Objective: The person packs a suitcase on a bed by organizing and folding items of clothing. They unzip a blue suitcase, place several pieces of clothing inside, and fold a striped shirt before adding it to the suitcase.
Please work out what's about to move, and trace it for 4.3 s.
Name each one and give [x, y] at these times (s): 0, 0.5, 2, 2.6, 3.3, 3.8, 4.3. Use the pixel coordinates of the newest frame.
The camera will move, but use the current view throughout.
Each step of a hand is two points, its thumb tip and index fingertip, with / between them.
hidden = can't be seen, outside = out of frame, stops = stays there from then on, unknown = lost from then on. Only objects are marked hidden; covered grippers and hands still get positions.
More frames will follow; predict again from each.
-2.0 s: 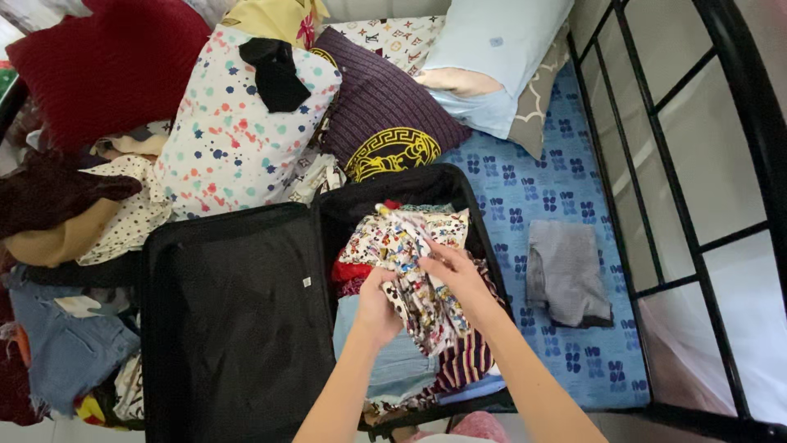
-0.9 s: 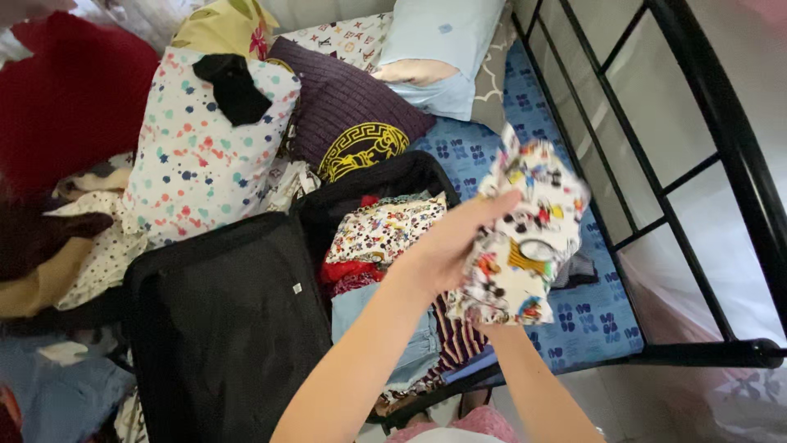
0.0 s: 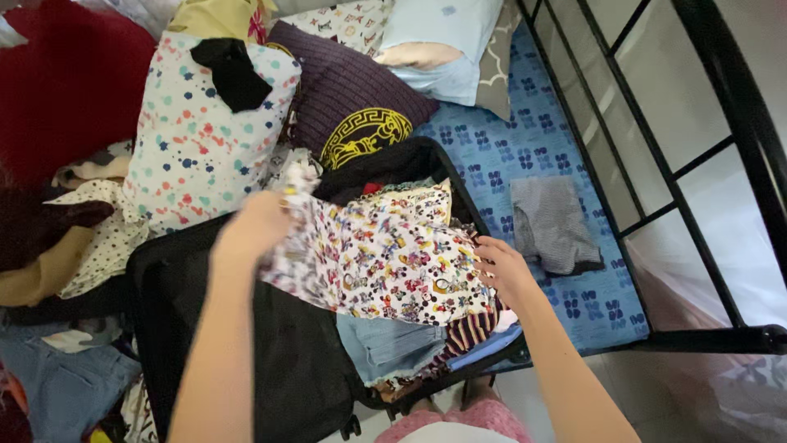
white Mickey Mouse print garment: [384, 265] [437, 273] [432, 182] [484, 239] [591, 201] [562, 215] [562, 215]
left hand: [289, 215]/[287, 211] [424, 264]/[420, 254] [344, 199]/[380, 209] [434, 210]/[461, 217] [563, 162]/[566, 167] [531, 204]/[532, 211] [463, 202]/[472, 198]
right hand: [481, 248]/[478, 238] [480, 255]/[486, 245] [454, 122]/[429, 130] [556, 209]/[541, 200] [631, 191]/[623, 180] [595, 229]/[583, 229] [494, 192]/[484, 188]

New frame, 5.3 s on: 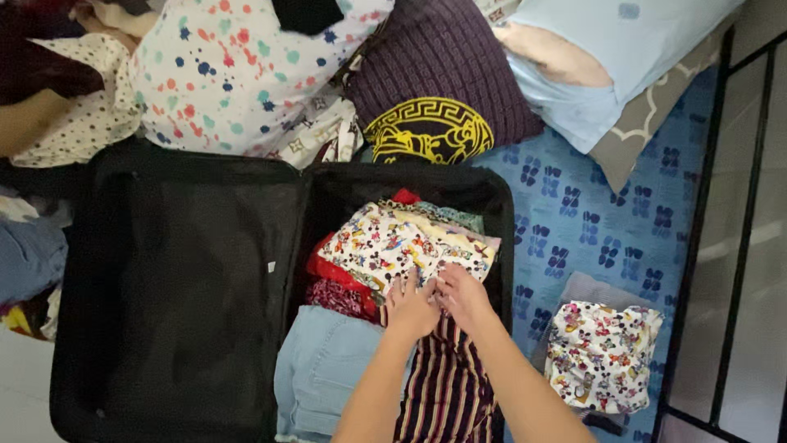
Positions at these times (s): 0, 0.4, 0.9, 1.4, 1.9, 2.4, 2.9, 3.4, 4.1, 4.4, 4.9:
white Mickey Mouse print garment: [408, 250] [408, 251] [411, 252] [466, 281] [436, 289] [381, 321] [402, 302] [569, 397] [609, 395] [606, 408] [618, 358]
left hand: [435, 304]/[434, 280] [425, 300]/[413, 267] [414, 261]/[396, 248] [418, 252]/[476, 279] [370, 354]/[392, 318] [290, 310]/[347, 299] [325, 270]/[390, 289] outside/[566, 382] [603, 366]/[575, 295] [625, 427]/[594, 362] [598, 426]/[599, 381]
right hand: [453, 269]/[444, 265] [453, 270]/[456, 267] [455, 275]/[454, 272] [461, 289]/[447, 273] [537, 342]/[469, 291] [499, 325]/[469, 285] [532, 366]/[522, 335] outside/[637, 397] outside [654, 442]/[651, 420] outside/[647, 426]

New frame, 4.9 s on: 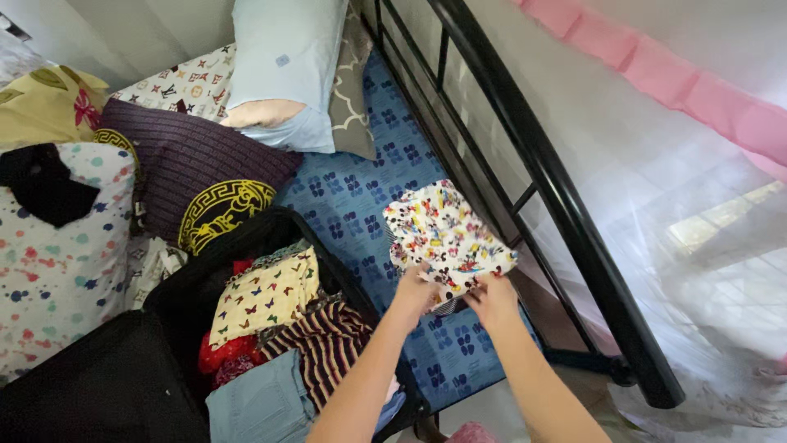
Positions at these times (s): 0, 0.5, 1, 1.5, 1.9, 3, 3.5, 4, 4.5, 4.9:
white Mickey Mouse print garment: [453, 244] [449, 266] stops
light blue denim shorts: [261, 404] [261, 404] [261, 404] [261, 404] [255, 430] [174, 394] [175, 353] [178, 343] [180, 329] [128, 394]
left hand: [438, 287]/[428, 263] [394, 279]/[392, 267] [309, 330]/[308, 323] [307, 389]/[306, 382] [295, 393]/[267, 372] [123, 335]/[90, 332] [171, 314]/[188, 308] [13, 327]/[39, 318] [69, 316]/[79, 307] [149, 301]/[145, 281]
right hand: [478, 277]/[480, 266] [417, 265]/[412, 254] [322, 306]/[317, 301] [336, 362]/[344, 354] [282, 361]/[285, 362] [222, 295]/[220, 279] [232, 296]/[240, 272] [306, 186]/[310, 178] [311, 188]/[314, 169] [178, 304]/[182, 273]

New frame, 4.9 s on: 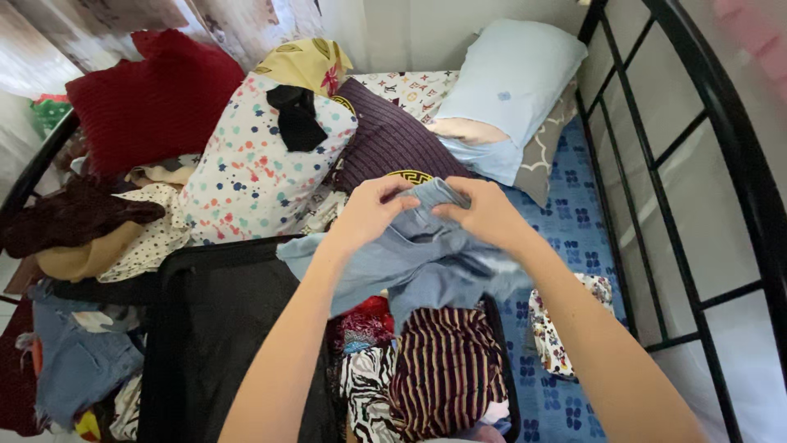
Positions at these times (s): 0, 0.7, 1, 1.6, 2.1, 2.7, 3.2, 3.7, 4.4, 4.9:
light blue denim shorts: [416, 250] [449, 285] [444, 285] [459, 280] [461, 276] [427, 244] [436, 248] [427, 256] [414, 276] [391, 269]
left hand: [414, 204]/[413, 191] [406, 251]/[408, 235] [404, 277]/[403, 261] [417, 249]/[425, 227] [416, 247]/[423, 230] [423, 230]/[432, 233] [459, 274]/[464, 241] [471, 324]/[452, 267] [377, 218]/[381, 209] [378, 211]/[384, 201]
right hand: [434, 215]/[438, 197] [433, 209]/[428, 193] [425, 222]/[412, 209] [435, 218]/[436, 215] [437, 207]/[442, 200] [441, 253]/[440, 222] [456, 206]/[455, 215] [421, 219]/[424, 218] [420, 212]/[412, 220] [401, 307]/[412, 277]

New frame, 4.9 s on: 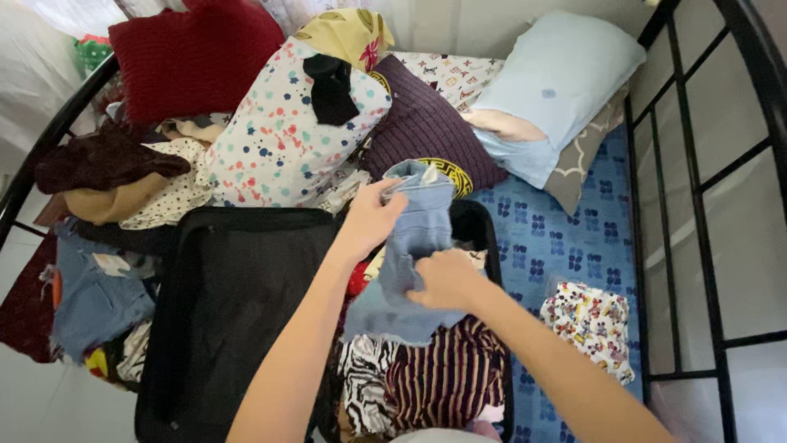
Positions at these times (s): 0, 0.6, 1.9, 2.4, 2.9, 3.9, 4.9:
light blue denim shorts: [409, 256] [440, 253] [400, 245] [438, 247] [429, 246] [410, 239] [438, 267]
left hand: [403, 195]/[410, 185] [413, 205]/[422, 192] [391, 248]/[399, 235] [446, 299]/[442, 280] [439, 298]/[435, 286] [386, 173]/[382, 162] [330, 206]/[325, 208]
right hand: [413, 295]/[427, 266] [417, 280]/[416, 266] [421, 229]/[427, 226] [418, 221]/[426, 214] [414, 228]/[425, 227] [485, 251]/[496, 215] [523, 161]/[523, 163]

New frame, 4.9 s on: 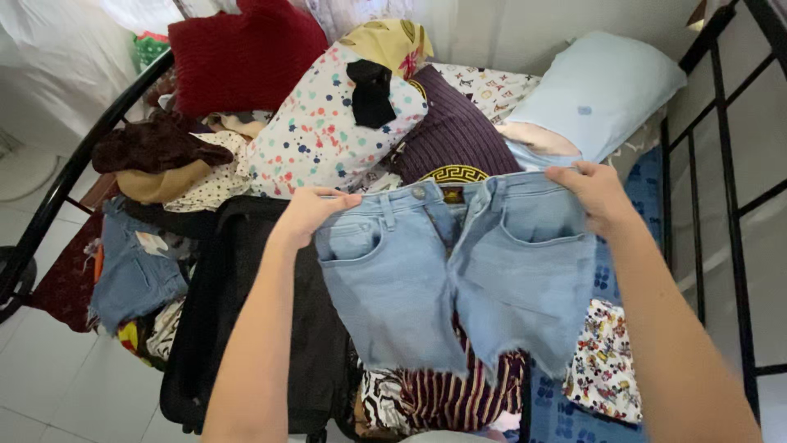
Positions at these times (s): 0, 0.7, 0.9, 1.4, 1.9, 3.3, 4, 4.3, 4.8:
light blue denim shorts: [457, 268] [453, 252] [461, 234] [449, 257] [465, 237] [478, 301] [490, 278] [508, 294] [560, 324]
left hand: [359, 200]/[353, 202] [445, 180]/[442, 184] [449, 205]/[448, 174] [452, 202]/[441, 170] [439, 169]/[463, 175] [433, 234]/[442, 230] [449, 285]/[444, 208] [473, 266]/[482, 246] [550, 286]/[554, 271]
right hand: [550, 173]/[550, 174] [448, 204]/[475, 187] [463, 207]/[479, 179] [531, 226]/[537, 225] [504, 256]/[473, 245] [563, 217]/[542, 229] [523, 302]/[545, 244] [552, 306]/[567, 278] [609, 340]/[600, 306]

